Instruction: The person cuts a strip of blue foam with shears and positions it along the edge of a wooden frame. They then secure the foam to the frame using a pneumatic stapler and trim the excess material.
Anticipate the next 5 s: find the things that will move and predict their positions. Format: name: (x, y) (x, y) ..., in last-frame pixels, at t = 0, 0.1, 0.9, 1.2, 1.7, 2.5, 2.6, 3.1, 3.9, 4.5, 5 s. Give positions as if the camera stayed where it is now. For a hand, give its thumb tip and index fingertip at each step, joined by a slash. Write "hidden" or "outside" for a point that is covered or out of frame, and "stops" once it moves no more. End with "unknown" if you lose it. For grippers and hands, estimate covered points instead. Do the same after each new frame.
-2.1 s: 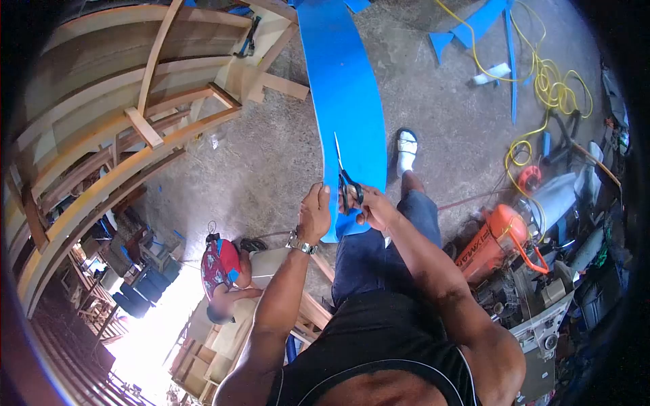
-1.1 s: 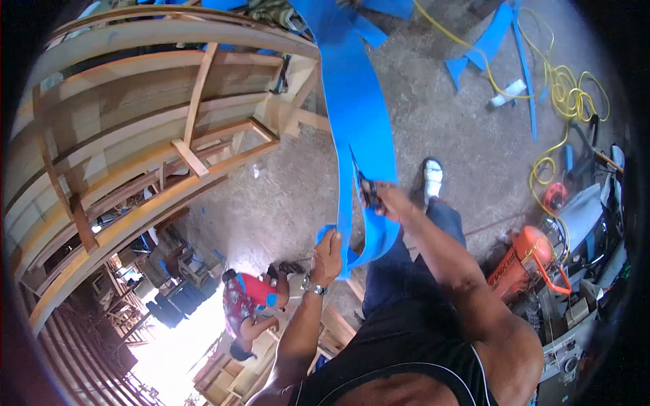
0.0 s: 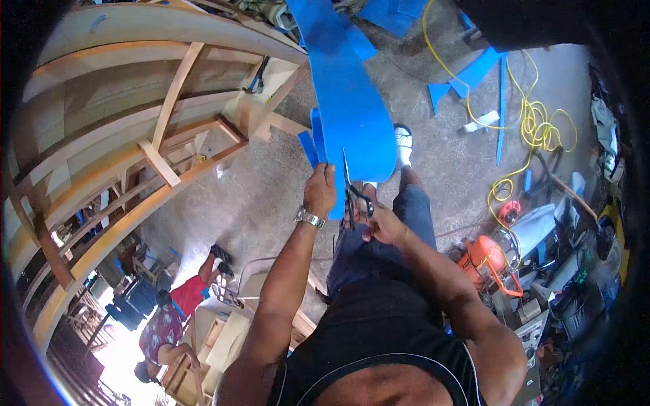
black-handled shears: (349, 188) (349, 183) (359, 156) (363, 141) (350, 114) (358, 78) (358, 77) (354, 73) (340, 69) (368, 43) outside
wide blue foam sheet: (347, 101) (347, 98) (362, 75) (364, 61) (337, 42) (343, 27) (344, 28) (338, 39) (333, 33) outside hidden
left hand: (332, 166)/(330, 166) (330, 165)/(328, 166) (343, 156)/(340, 159) (348, 157)/(345, 159) (326, 144)/(328, 147) (332, 50)/(331, 62) (333, 53)/(332, 65) (333, 75)/(333, 87) (326, 83)/(326, 95) outside unknown
right hand: (362, 204)/(353, 209) (362, 198)/(352, 203) (371, 165)/(362, 177) (375, 154)/(366, 160) (361, 117)/(353, 131) (366, 84)/(361, 93) (365, 85)/(360, 93) (363, 76)/(361, 91) (347, 70)/(346, 84) (384, 66)/(382, 50) outside

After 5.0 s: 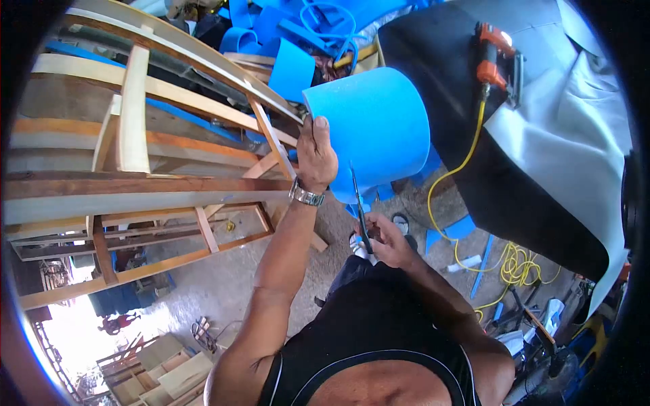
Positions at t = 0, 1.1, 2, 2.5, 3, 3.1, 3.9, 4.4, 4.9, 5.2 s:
black-handled shears: (361, 211) (384, 212) (372, 200) (376, 204) (361, 206) (360, 210) (352, 199) (349, 193) (342, 189) (331, 205)
wide blue foam sheet: (374, 130) (409, 159) (421, 153) (418, 122) (411, 88) (393, 91) (350, 67) (376, 64) (342, 75) (308, 64)
left hand: (322, 119)/(329, 121) (358, 120)/(354, 109) (333, 142)/(340, 122) (316, 80)/(323, 68) (288, 120)/(309, 71) (290, 126)/(308, 80) (224, 54)/(256, 42) (245, 90)/(270, 58) (254, 131)/(274, 103) (184, 75)/(210, 75)
right hand: (367, 241)/(363, 221) (385, 255)/(382, 228) (383, 244)/(383, 219) (379, 250)/(378, 213) (369, 260)/(362, 222) (366, 263)/(359, 225) (354, 251)/(355, 213) (347, 247)/(349, 215) (341, 246)/(343, 216) (334, 254)/(336, 222)

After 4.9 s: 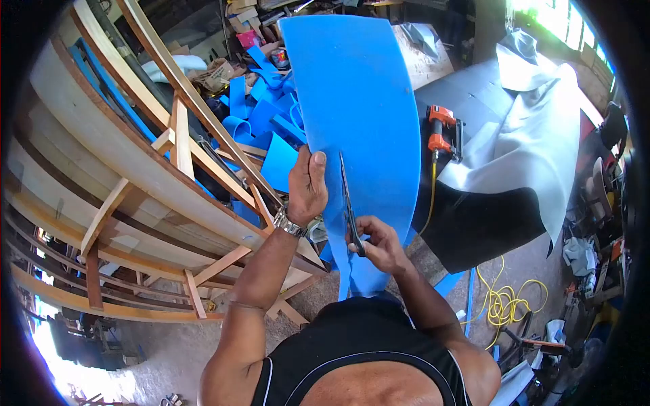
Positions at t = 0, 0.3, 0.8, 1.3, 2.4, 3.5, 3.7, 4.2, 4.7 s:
black-handled shears: (349, 208) (344, 221) (340, 212) (337, 216) (326, 213) (396, 113) (414, 120) stops
wide blue foam sheet: (359, 130) (346, 123) (359, 148) (345, 161) (338, 201) (360, 245) stops
narrow blue foam strip: hidden hidden hidden hidden hidden (311, 206) (315, 218) (324, 260) (322, 292)
orange pneumatic stapler: (443, 131) (443, 131) (443, 131) (443, 131) (443, 131) (443, 131) (443, 131) (442, 124) (408, 167)
left hand: (318, 151)/(322, 145) (295, 114)/(295, 122) (309, 141)/(308, 144) (297, 158)/(296, 160) (289, 193)/(293, 188) (298, 187)/(293, 186) (305, 202)/(300, 200) (329, 266)/(312, 264) (327, 306)/(314, 291)
right hand: (352, 246)/(351, 227) (347, 255)/(346, 232) (341, 252)/(340, 232) (335, 257)/(336, 235) (318, 261)/(318, 236) (390, 126)/(395, 121) (410, 124)/(411, 126) (430, 123)/(447, 122) (415, 201)/(431, 178)

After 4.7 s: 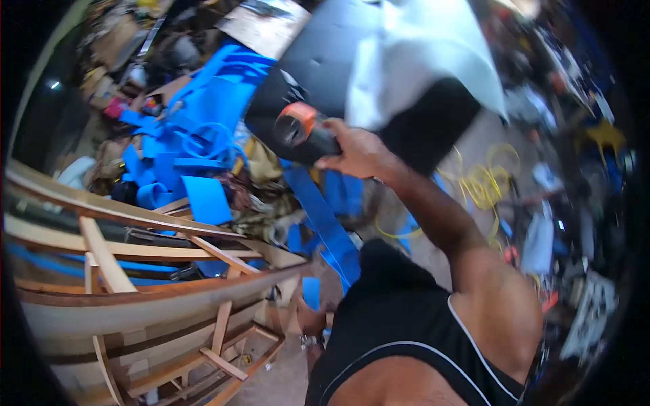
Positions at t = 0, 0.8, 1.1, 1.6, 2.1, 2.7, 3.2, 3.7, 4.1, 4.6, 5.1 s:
narrow blue foam strip: (311, 293) (437, 273) (504, 175) (504, 74) (494, 32) (482, 3) outside outside outside stops
orange pneumatic stapler: (303, 132) (502, 283) (526, 269) (534, 192) (535, 112) (522, 51) (493, 7) outside outside outside outside
left hand: (324, 303)/(304, 298) (445, 260)/(436, 256) (507, 158)/(501, 152) (500, 58)/(495, 53) (491, 22)/(488, 20) outside outside outside outside stops
right hand: (328, 162)/(330, 128) (502, 288)/(502, 288) (526, 275)/(526, 276) (536, 194)/(536, 197) (526, 141)/(527, 145) (523, 49)/(523, 49) (495, 5)/(494, 5) outside outside outside outside

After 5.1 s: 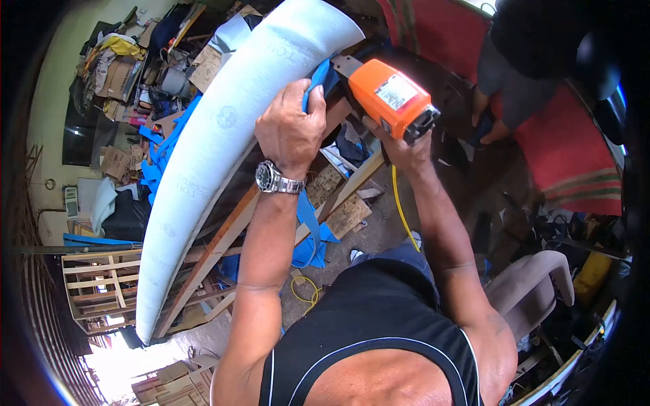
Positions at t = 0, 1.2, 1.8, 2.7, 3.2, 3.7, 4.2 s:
narrow blue foam strip: (307, 213) (287, 231) (247, 174) (223, 204) (223, 232) (206, 237) (205, 237)
orange pneumatic stapler: (390, 98) (364, 125) (344, 151) (304, 184) (315, 220) (290, 239) (279, 209)
left hand: (318, 91)/(306, 85) (280, 149)/(265, 142) (254, 174)/(241, 170) (230, 208)/(219, 206) (222, 255)/(212, 241) (203, 256)/(197, 245) (203, 254)/(200, 247)
right hand: (367, 128)/(377, 105) (344, 157)/(344, 138) (331, 179)/(331, 163) (298, 213)/(295, 202) (303, 236)/(302, 229) (277, 255)/(284, 237) (269, 229)/(273, 211)

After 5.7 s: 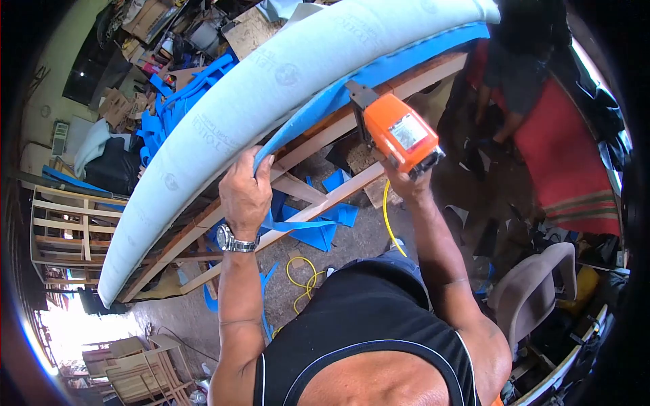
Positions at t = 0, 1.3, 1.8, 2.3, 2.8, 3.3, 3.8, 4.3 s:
narrow blue foam strip: (282, 137) (236, 171) (219, 186) (205, 198) (194, 209) (181, 223) (180, 221) (167, 244)
orange pneumatic stapler: (399, 133) (337, 164) (306, 189) (285, 198) (270, 211) (249, 235) (236, 241) (265, 264)
left hand: (268, 158)/(260, 149) (227, 193)/(220, 186) (212, 203)/(205, 197) (201, 214)/(194, 210) (191, 224)/(186, 219) (180, 235)/(174, 228) (170, 255)/(162, 249) (159, 275)/(154, 268)
right hand: (372, 155)/(378, 136) (317, 193)/(319, 176) (295, 210)/(293, 200) (273, 218)/(269, 208) (257, 230)/(254, 221) (235, 246)/(234, 236) (225, 245)/(223, 230) (257, 266)/(245, 258)

